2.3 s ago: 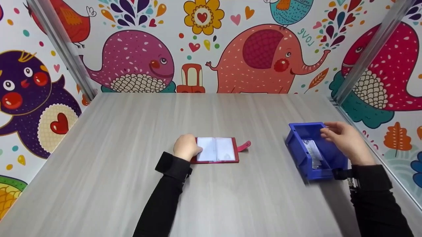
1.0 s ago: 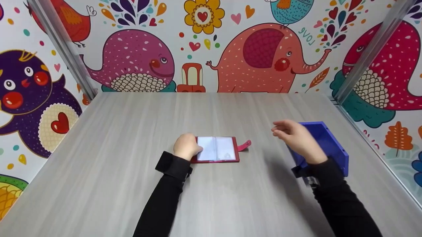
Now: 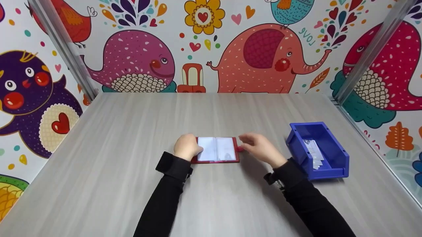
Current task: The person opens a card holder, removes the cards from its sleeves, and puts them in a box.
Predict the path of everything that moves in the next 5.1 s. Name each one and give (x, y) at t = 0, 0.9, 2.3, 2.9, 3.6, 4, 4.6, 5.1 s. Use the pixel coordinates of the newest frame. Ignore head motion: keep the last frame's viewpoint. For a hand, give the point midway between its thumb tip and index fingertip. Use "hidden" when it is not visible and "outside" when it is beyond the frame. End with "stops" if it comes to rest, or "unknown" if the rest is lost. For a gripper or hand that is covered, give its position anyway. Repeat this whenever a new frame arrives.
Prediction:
left hand: (197, 151) (197, 151) (198, 151) (197, 151) (197, 151) (198, 149) (213, 157) (216, 158)
right hand: (241, 144) (230, 150) (232, 156) (225, 158) stops

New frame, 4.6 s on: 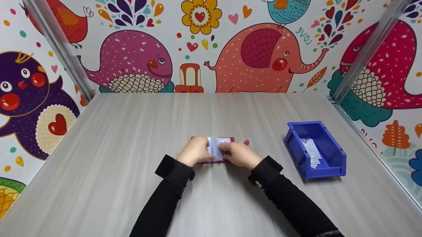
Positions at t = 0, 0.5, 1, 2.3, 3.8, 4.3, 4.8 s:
left hand: (211, 157) (214, 157) (214, 157) (211, 155) (195, 152) stops
right hand: (222, 157) (222, 157) (221, 156) (226, 144) (231, 158) stops

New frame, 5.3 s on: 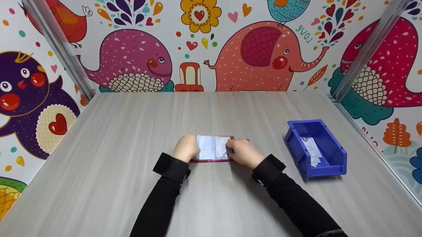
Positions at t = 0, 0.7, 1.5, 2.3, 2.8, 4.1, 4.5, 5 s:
left hand: (194, 151) (209, 146) (210, 152) (210, 151) (212, 150) stops

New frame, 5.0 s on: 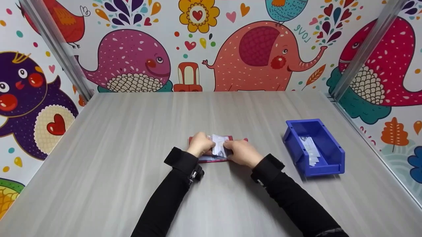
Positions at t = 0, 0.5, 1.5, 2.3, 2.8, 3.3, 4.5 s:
white printed card: (218, 145) (216, 145) (208, 143) (206, 141) (206, 137) (209, 136) (219, 140)
left hand: (209, 147) (208, 148) (201, 146) (200, 144) (199, 139) (203, 138) (213, 142)
right hand: (230, 158) (228, 158) (230, 158) (230, 158) (228, 155) (226, 141) (224, 140)

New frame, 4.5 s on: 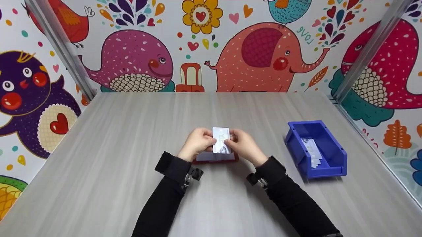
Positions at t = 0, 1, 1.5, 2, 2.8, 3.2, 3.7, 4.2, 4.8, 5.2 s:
white printed card: (221, 140) (228, 138) (243, 137) (264, 135) (293, 133) (306, 135) (318, 140) (320, 141) (313, 152) (313, 152)
left hand: (215, 143) (211, 138) (197, 139) (193, 147) (194, 151) stops
right hand: (226, 141) (234, 137) (249, 136) (269, 133) (299, 130) (313, 133) (325, 138) (328, 139) (323, 138) (320, 135)

